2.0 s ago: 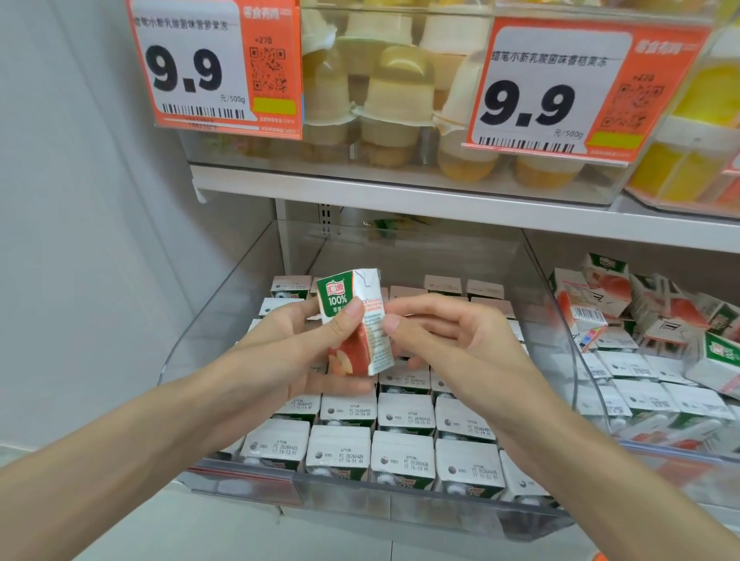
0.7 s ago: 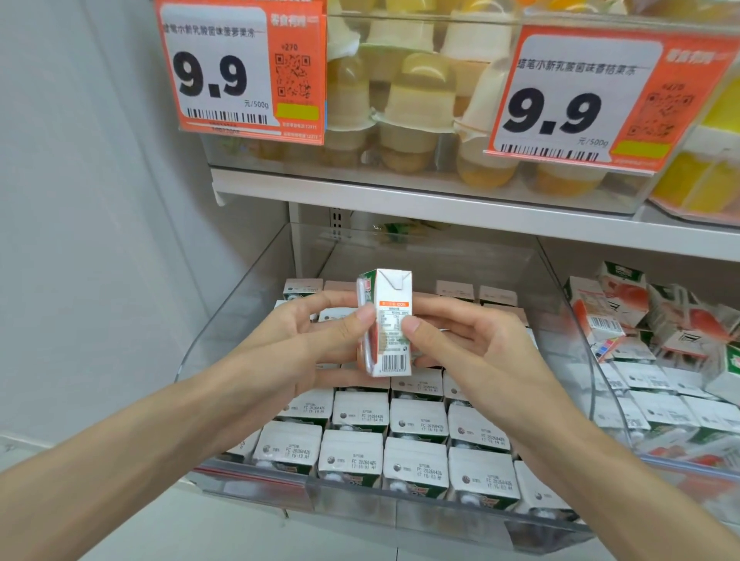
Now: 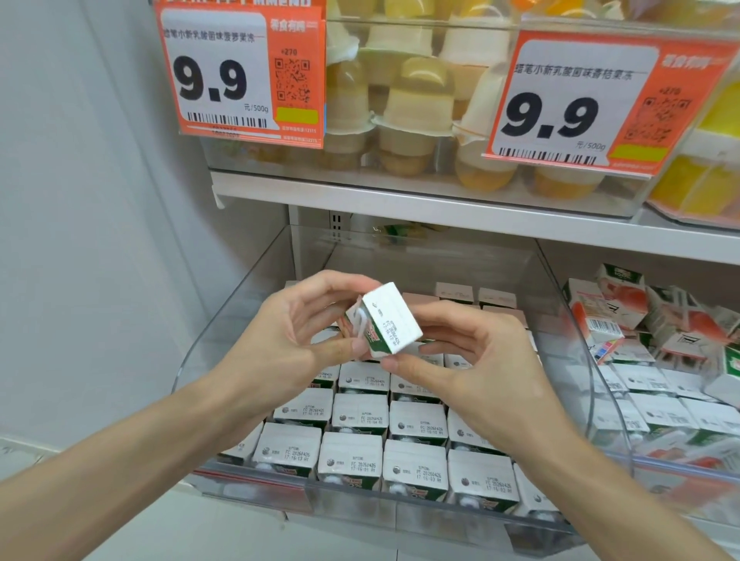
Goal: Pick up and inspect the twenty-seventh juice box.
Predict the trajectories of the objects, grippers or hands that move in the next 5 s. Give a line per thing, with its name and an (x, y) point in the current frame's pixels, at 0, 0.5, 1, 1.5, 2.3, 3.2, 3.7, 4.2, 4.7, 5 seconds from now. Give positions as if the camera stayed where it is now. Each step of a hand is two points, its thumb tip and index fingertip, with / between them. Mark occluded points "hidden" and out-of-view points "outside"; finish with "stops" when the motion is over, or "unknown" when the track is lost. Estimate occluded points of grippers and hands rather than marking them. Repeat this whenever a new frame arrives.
red apple juice box: (382, 323) (397, 327) (416, 335) (392, 314) (400, 329) (380, 310) (379, 320) (393, 323) (401, 310) (410, 312)
left hand: (366, 351)/(380, 296) (365, 318)/(374, 289) (395, 355)/(407, 295) (380, 344)/(387, 291) (387, 368)/(400, 280) (390, 363)/(388, 275) (361, 357)/(389, 284) (379, 366)/(387, 283) (398, 339)/(409, 269) (381, 350)/(395, 281)
right hand: (383, 362)/(384, 309) (423, 304)/(420, 279) (425, 315)/(398, 319) (392, 340)/(396, 292) (418, 294)/(396, 304) (396, 332)/(404, 328) (388, 364)/(387, 276) (380, 360)/(404, 302) (422, 299)/(400, 329) (427, 298)/(431, 292)

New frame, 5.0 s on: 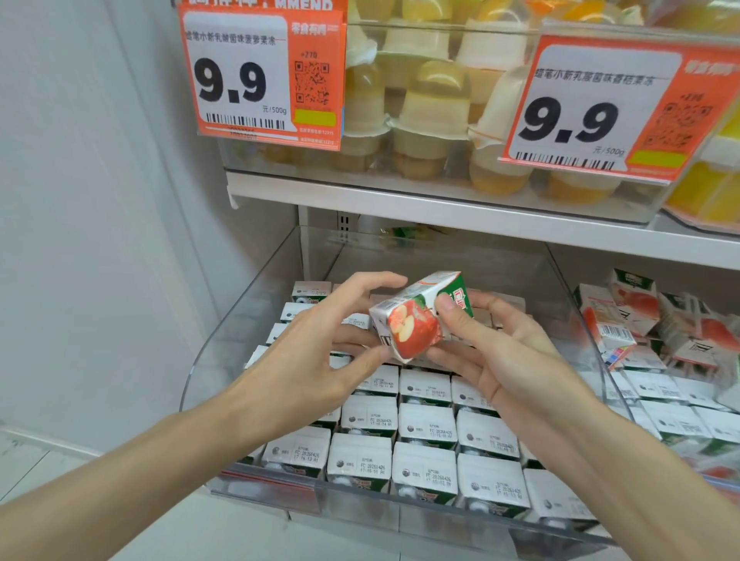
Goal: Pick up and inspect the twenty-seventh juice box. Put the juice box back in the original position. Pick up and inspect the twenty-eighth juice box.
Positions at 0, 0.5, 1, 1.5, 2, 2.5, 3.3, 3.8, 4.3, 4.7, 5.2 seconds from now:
red apple juice box: (421, 315) (410, 332) (382, 324) (394, 301) (385, 326) (427, 334) hidden hidden hidden hidden hidden
yellow peach juice box: hidden hidden hidden hidden hidden hidden (420, 324) (397, 334) (402, 322) (396, 323) (390, 314)
left hand: (391, 352)/(407, 284) (395, 392)/(404, 300) (380, 362)/(373, 298) (326, 331)/(342, 298) (365, 331)/(371, 280) (392, 330)/(397, 300) (411, 334)/(416, 303) (394, 350)/(414, 333) (388, 344)/(394, 311) (383, 342)/(391, 311) (386, 343)/(389, 302)
right hand: (439, 301)/(441, 295) (400, 326)/(415, 261) (392, 340)/(396, 277) (397, 306)/(399, 260) (404, 321)/(390, 311) (431, 337)/(434, 318) (453, 304)/(448, 291) (427, 302)/(402, 300) (414, 326)/(403, 302) (416, 316)/(399, 299) (424, 300)/(408, 303)

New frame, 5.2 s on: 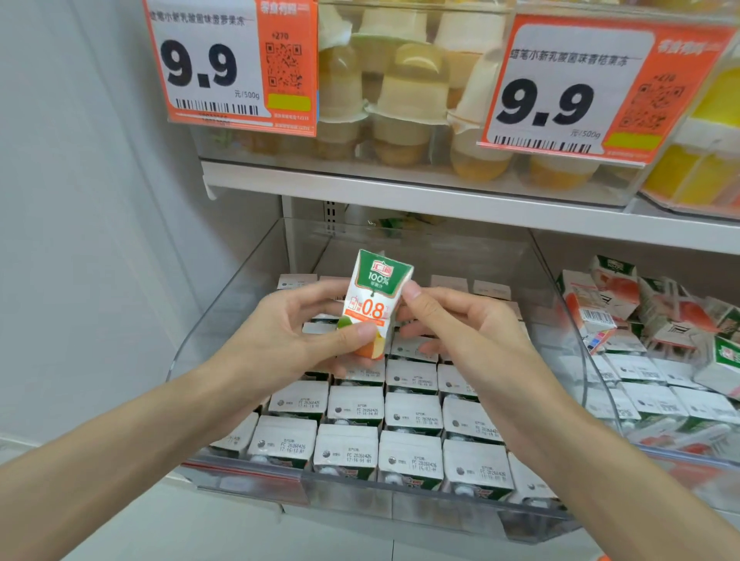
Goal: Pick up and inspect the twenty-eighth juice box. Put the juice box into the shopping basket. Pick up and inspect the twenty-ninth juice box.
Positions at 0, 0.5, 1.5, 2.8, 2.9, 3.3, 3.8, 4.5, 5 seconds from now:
yellow peach juice box: (373, 304) (375, 319) (439, 329) outside outside hidden hidden hidden hidden
red apple juice box: hidden hidden hidden hidden hidden hidden (463, 341) (463, 341) (463, 308)
left hand: (371, 332)/(374, 292) (375, 365)/(375, 300) (384, 352)/(419, 284) outside outside outside (416, 347)/(436, 343) (444, 332)/(446, 306) (447, 305)/(447, 278)
right hand: (407, 289)/(392, 293) (391, 318)/(400, 269) (455, 326)/(456, 300) outside outside (727, 534)/(710, 508) (490, 364)/(477, 349) (482, 340)/(473, 324) (466, 319)/(468, 279)

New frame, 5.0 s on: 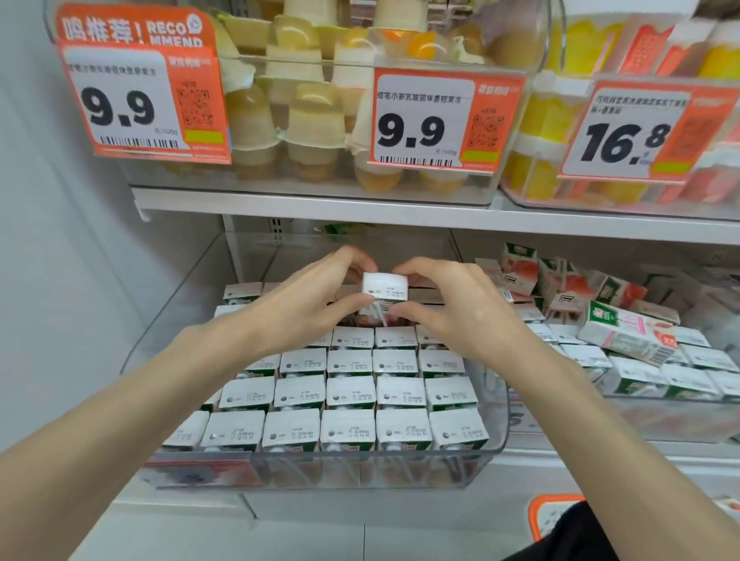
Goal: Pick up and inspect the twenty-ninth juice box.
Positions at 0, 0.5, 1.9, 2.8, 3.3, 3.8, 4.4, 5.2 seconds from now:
red apple juice box: (383, 297) (330, 314) (322, 314) (315, 321) (314, 312) (312, 311) (310, 322) (302, 313)
left hand: (372, 297)/(372, 273) (321, 313)/(334, 295) (311, 325)/(335, 292) (318, 331)/(327, 314) (300, 317)/(319, 308) (299, 316)/(318, 305) (303, 327)/(314, 296) (301, 322)/(321, 305)
right hand: (390, 307)/(391, 273) (356, 297)/(358, 266) (347, 315)/(350, 318) (323, 324)/(314, 313) (330, 318)/(336, 302) (338, 314)/(340, 303) (310, 347)/(319, 315) (327, 318)/(320, 312)

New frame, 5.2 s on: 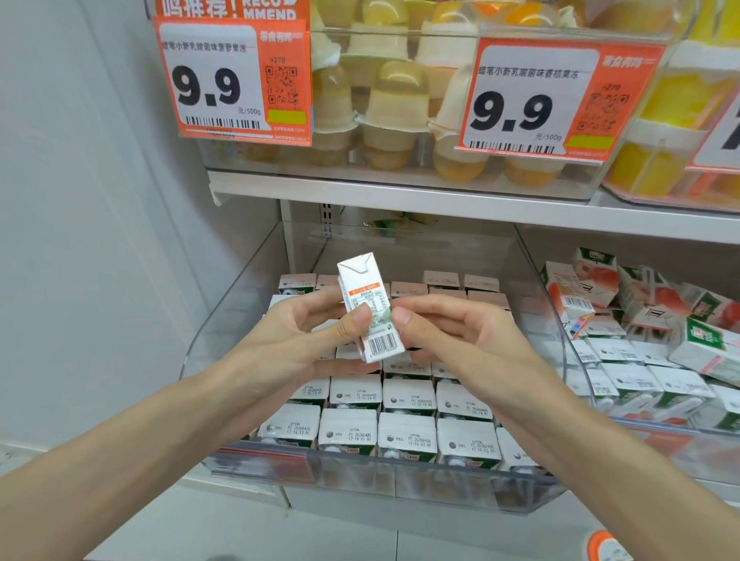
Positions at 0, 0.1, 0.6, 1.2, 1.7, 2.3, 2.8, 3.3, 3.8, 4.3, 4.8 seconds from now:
red apple juice box: (370, 308) (372, 308) (375, 327) (390, 323) (405, 326) (409, 295) (402, 294) (412, 299) (412, 305) (405, 302) (394, 303)
left hand: (367, 317)/(383, 301) (367, 312)/(385, 295) (364, 326)/(385, 296) (372, 316)/(400, 300) (399, 345)/(410, 305) (392, 300)/(415, 291) (385, 303)/(391, 302) (382, 292)/(400, 283) (400, 323)/(414, 271) (397, 330)/(399, 287) (380, 328)/(394, 287)
right hand: (395, 316)/(385, 309) (393, 318)/(386, 310) (396, 340)/(391, 339) (404, 347)/(406, 328) (423, 344)/(416, 322) (431, 307)/(417, 307) (425, 310)/(410, 300) (430, 300)/(431, 281) (447, 320)/(421, 284) (416, 325)/(407, 291) (408, 331)/(402, 292)

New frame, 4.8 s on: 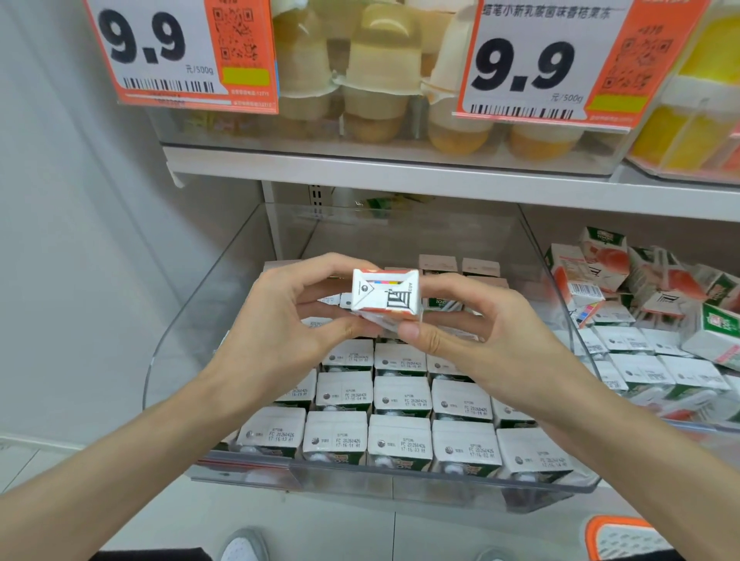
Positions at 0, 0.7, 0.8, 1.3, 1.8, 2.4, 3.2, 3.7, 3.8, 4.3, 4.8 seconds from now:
red apple juice box: (385, 296) (383, 307) (384, 311) (387, 300) (384, 302) (394, 295) (404, 292) (389, 299) (392, 301) (390, 301) (408, 306)
left hand: (370, 323)/(384, 278) (381, 330)/(379, 287) (381, 330)/(382, 289) (372, 335)/(384, 273) (354, 318)/(362, 269) (384, 347)/(377, 254) (392, 349)/(399, 253) (372, 328)/(387, 265) (380, 316)/(402, 273) (385, 334)/(393, 285) (403, 350)/(411, 275)
right hand: (401, 328)/(393, 284) (405, 340)/(403, 296) (407, 340)/(400, 296) (410, 331)/(409, 275) (400, 333)/(395, 280) (416, 313)/(406, 271) (416, 299)/(425, 260) (420, 304)/(412, 287) (421, 298)/(411, 288) (398, 324)/(388, 289) (387, 343)/(403, 276)

